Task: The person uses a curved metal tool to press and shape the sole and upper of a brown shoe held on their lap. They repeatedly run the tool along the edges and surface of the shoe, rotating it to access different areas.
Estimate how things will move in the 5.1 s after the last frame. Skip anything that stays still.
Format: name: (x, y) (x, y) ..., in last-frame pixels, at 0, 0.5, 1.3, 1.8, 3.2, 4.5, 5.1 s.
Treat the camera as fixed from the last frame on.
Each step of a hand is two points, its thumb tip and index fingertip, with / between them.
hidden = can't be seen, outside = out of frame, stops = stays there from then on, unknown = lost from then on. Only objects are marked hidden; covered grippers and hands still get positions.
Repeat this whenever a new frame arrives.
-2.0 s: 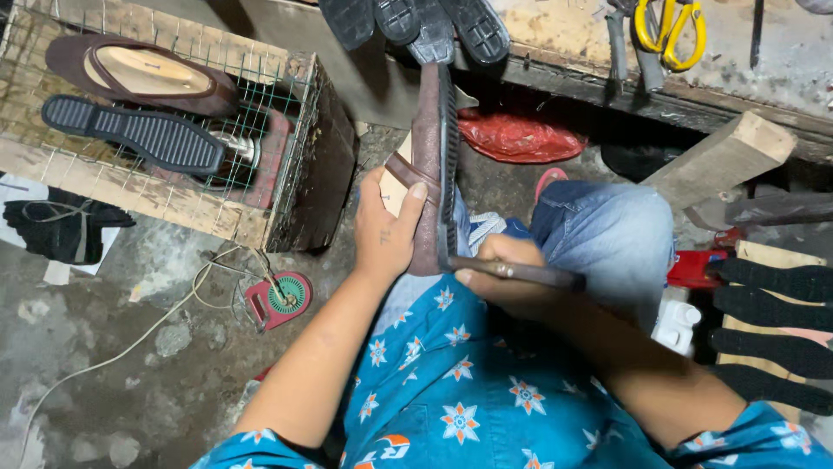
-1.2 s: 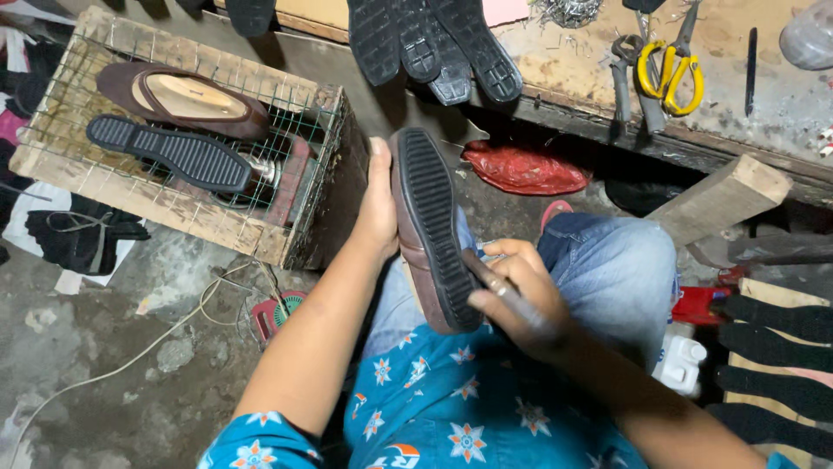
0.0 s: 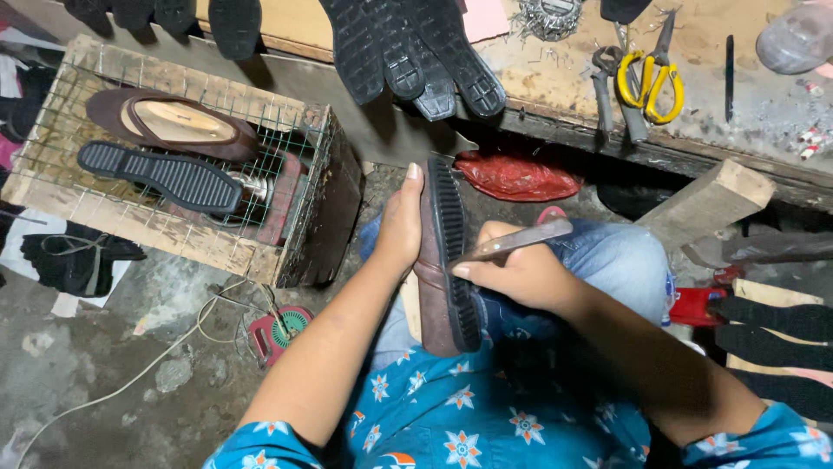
brown strap shoe with black sole on a wooden last: (441, 257) (444, 258) (448, 268) (440, 276) (461, 307) (452, 233) (444, 268)
cobbler's hammer with curved metal head: (513, 241) (517, 241) (527, 222) (535, 262) (578, 307) (567, 282) (550, 323)
left hand: (414, 169)/(446, 188) (425, 173)/(443, 204) (437, 182)/(449, 205) (425, 187)/(446, 184) (470, 229)/(471, 234) (472, 275)/(454, 190) (472, 314)/(428, 206)
right hand: (459, 272)/(477, 267) (466, 254)/(488, 256) (467, 221)/(486, 228) (503, 273)/(511, 279) (514, 305)/(539, 307) (495, 277)/(525, 270) (482, 337)/(511, 321)

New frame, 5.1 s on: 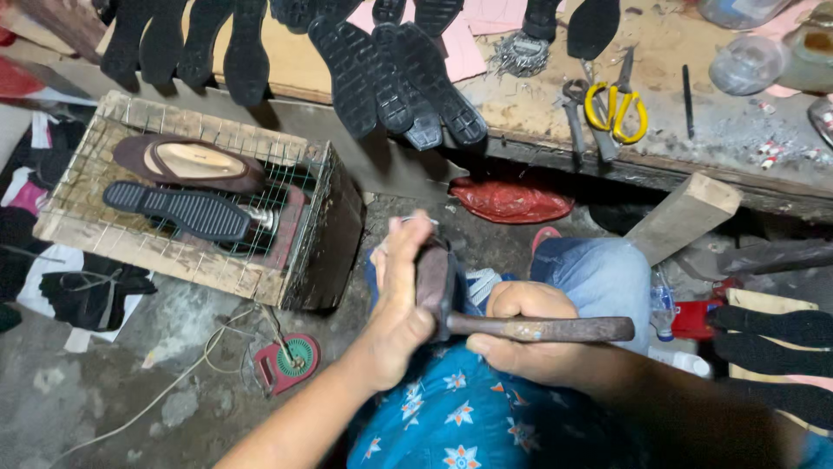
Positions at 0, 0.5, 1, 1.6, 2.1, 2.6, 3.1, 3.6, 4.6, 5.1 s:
brown strap shoe with black sole on a wooden last: (435, 280) (417, 296) (400, 220) (398, 224) (399, 227) (418, 220) (424, 214) (428, 215) (429, 238) (437, 236)
cobbler's hammer with curved metal head: (539, 330) (513, 365) (500, 266) (502, 272) (497, 296) (494, 321) (491, 295) (499, 288) (499, 277) (513, 266)
left hand: (463, 322)/(418, 225) (392, 282)/(431, 281) (404, 206)/(414, 215) (410, 228)/(403, 221) (403, 248)/(402, 227) (407, 229)/(425, 215) (416, 225)/(426, 208) (426, 230)/(430, 211) (412, 235)/(428, 220) (430, 242)/(422, 221)
right hand: (475, 347)/(503, 330) (459, 392)/(479, 375) (466, 268)/(477, 274) (458, 284)/(473, 289) (448, 294)/(465, 295) (446, 325)/(471, 317) (439, 296)/(466, 294) (449, 286)/(473, 289) (449, 279)/(469, 283) (461, 270)/(484, 274)

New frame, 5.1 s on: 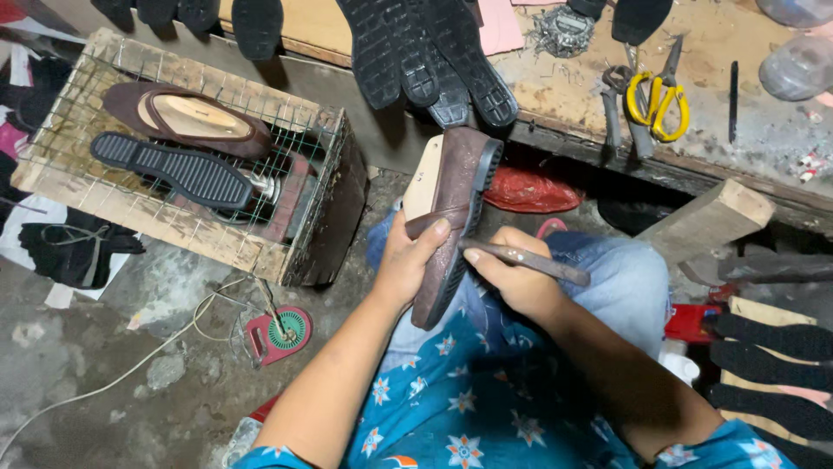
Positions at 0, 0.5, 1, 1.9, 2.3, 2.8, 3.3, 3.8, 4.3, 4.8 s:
brown strap shoe with black sole on a wooden last: (449, 221) (470, 202) (501, 260) (493, 258) (477, 254) (487, 257) (499, 262) (502, 259) (498, 257) (502, 263)
cobbler's hammer with curved metal head: (526, 259) (564, 259) (614, 251) (553, 203) (558, 214) (554, 210) (532, 191) (641, 272) (580, 214) (554, 198)
left hand: (442, 227)/(434, 203) (433, 198)/(466, 177) (462, 188)/(451, 197) (457, 190)/(448, 202) (456, 191)/(444, 204) (458, 195)/(445, 203) (460, 198)/(448, 209) (459, 189)/(447, 206) (462, 180)/(446, 197) (463, 198)/(447, 209)
right hand: (471, 259)/(494, 265) (521, 292)/(549, 235) (570, 271)/(573, 262) (511, 244)/(524, 227) (490, 237)/(503, 217) (509, 242)/(519, 234) (492, 233)/(502, 224) (576, 292)/(582, 288) (530, 249)/(541, 239) (504, 239)/(521, 226)

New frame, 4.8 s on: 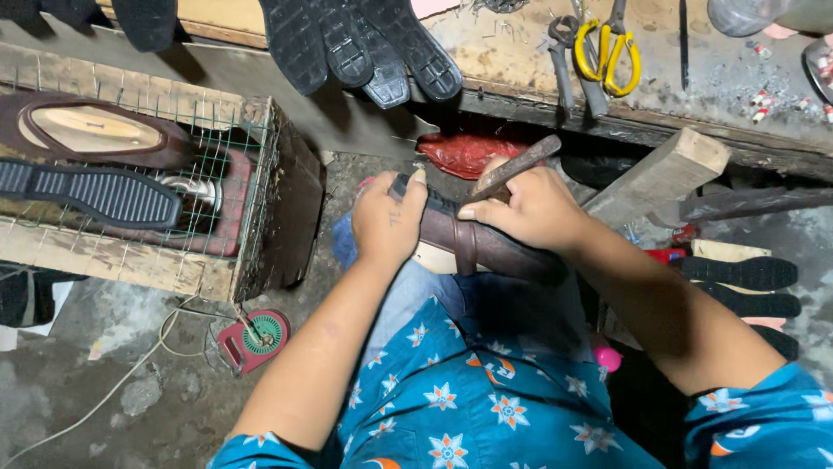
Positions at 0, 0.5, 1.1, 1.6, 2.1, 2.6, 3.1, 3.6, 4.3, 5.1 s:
brown strap shoe with black sole on a wooden last: (469, 240) (454, 225) (466, 220) (456, 227) (463, 248) (463, 266) (457, 263) (463, 300) (386, 234) (383, 232)
cobbler's hammer with curved metal head: (513, 168) (513, 167) (651, 297) (540, 219) (531, 171) (525, 278) (566, 261) (576, 221) (495, 230) (461, 204)
left hand: (420, 178)/(406, 191) (405, 181)/(399, 180) (418, 217)/(402, 204) (419, 223)/(405, 210) (423, 287)/(404, 225) (416, 301)/(410, 257) (407, 295)/(381, 221) (487, 274)/(481, 268) (389, 238)/(382, 198) (393, 238)/(386, 209)
right hand: (467, 218)/(483, 201) (478, 205)/(483, 196) (551, 292)/(543, 251) (513, 254)/(523, 250) (524, 215)/(529, 196) (523, 287)/(531, 269) (537, 263)/(551, 234) (534, 236)/(538, 190) (459, 253)/(467, 248) (433, 253)/(449, 251)

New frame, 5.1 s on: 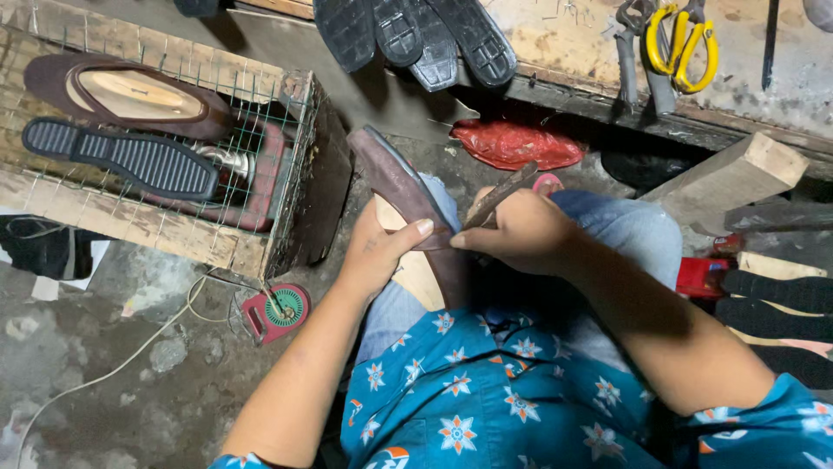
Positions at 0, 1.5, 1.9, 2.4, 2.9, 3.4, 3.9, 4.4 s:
brown strap shoe with black sole on a wooden last: (414, 219) (425, 253) (425, 249) (427, 263) (437, 267) (442, 271) (447, 272) (452, 282)
cobbler's hammer with curved metal head: (497, 197) (525, 227) (509, 214) (514, 241) (503, 158) (533, 234) (521, 156) (540, 137)
left hand: (424, 226)/(418, 195) (419, 172)/(409, 164) (425, 163)/(394, 143) (413, 148)/(408, 149) (423, 151)/(412, 150) (404, 145)/(430, 172) (420, 145)/(438, 169) (395, 151)/(445, 186)
right hand: (463, 245)/(480, 245) (480, 254)/(489, 251) (467, 245)/(480, 239) (467, 250)/(482, 243) (444, 182)/(453, 187) (481, 248)/(496, 243) (460, 182)/(467, 179) (499, 139)/(499, 161)

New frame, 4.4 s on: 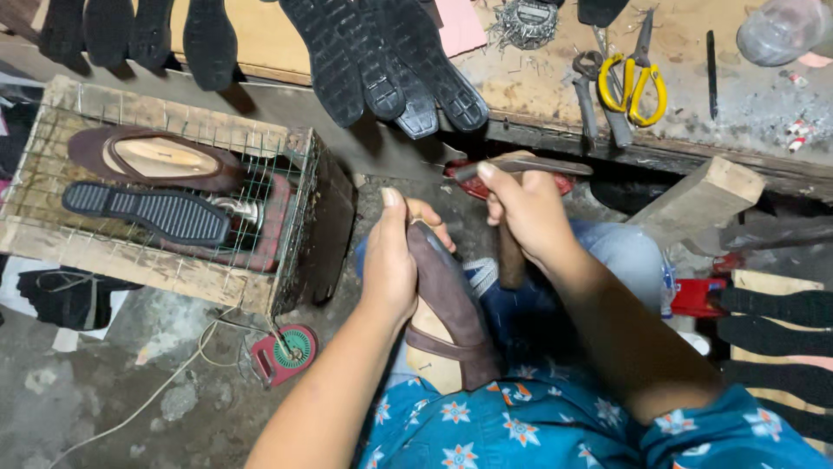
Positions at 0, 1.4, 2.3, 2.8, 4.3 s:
brown strap shoe with black sole on a wooden last: (446, 310) (409, 284) (433, 304) stops
cobbler's hammer with curved metal head: (521, 172) (525, 298) (468, 271) (471, 291) (487, 295)
left hand: (387, 193)/(434, 221) (366, 177)/(373, 191) (409, 201)/(411, 208) stops
right hand: (483, 176)/(486, 196) (515, 313)/(525, 287) (444, 274)/(443, 254) (452, 294)/(455, 278) (462, 296)/(469, 288)

